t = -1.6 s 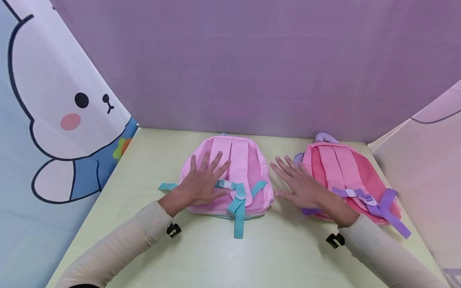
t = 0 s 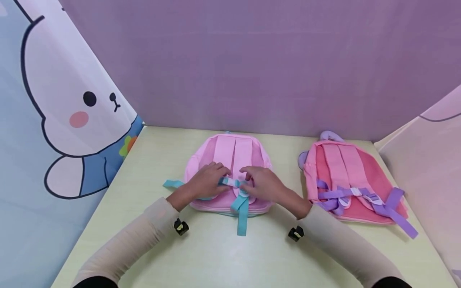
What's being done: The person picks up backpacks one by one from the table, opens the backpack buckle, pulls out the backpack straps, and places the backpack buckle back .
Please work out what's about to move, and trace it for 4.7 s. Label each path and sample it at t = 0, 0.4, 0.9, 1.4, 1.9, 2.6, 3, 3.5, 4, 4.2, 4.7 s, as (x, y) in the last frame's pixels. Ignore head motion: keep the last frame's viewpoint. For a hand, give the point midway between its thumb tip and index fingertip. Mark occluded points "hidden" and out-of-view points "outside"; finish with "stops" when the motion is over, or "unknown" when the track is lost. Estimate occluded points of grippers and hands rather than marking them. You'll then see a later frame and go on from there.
right hand: (239, 179) (234, 182) (232, 186) (232, 187) (234, 184) (234, 180) stops

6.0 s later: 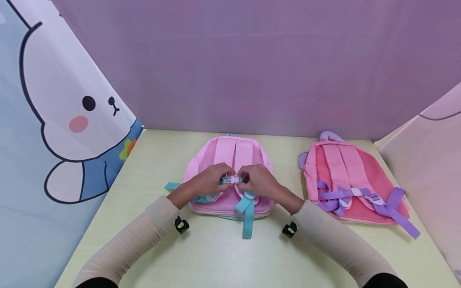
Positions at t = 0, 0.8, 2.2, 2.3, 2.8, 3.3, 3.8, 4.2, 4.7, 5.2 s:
left hand: (232, 181) (227, 182) (228, 181) (228, 181) (227, 179) (225, 179) (220, 179) stops
right hand: (236, 182) (237, 182) (233, 179) (232, 179) (227, 180) (227, 180) (228, 179) (227, 180) (226, 181) (226, 183)

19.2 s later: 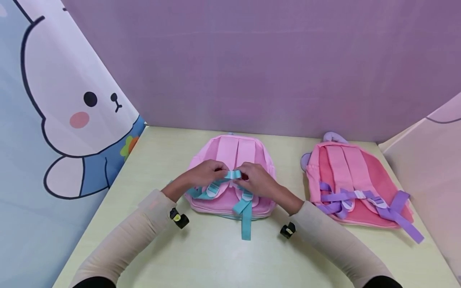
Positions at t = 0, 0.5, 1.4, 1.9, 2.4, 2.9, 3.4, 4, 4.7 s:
left hand: (226, 175) (228, 175) (228, 173) (227, 175) (222, 177) (218, 178) (214, 178) (219, 175) (219, 177)

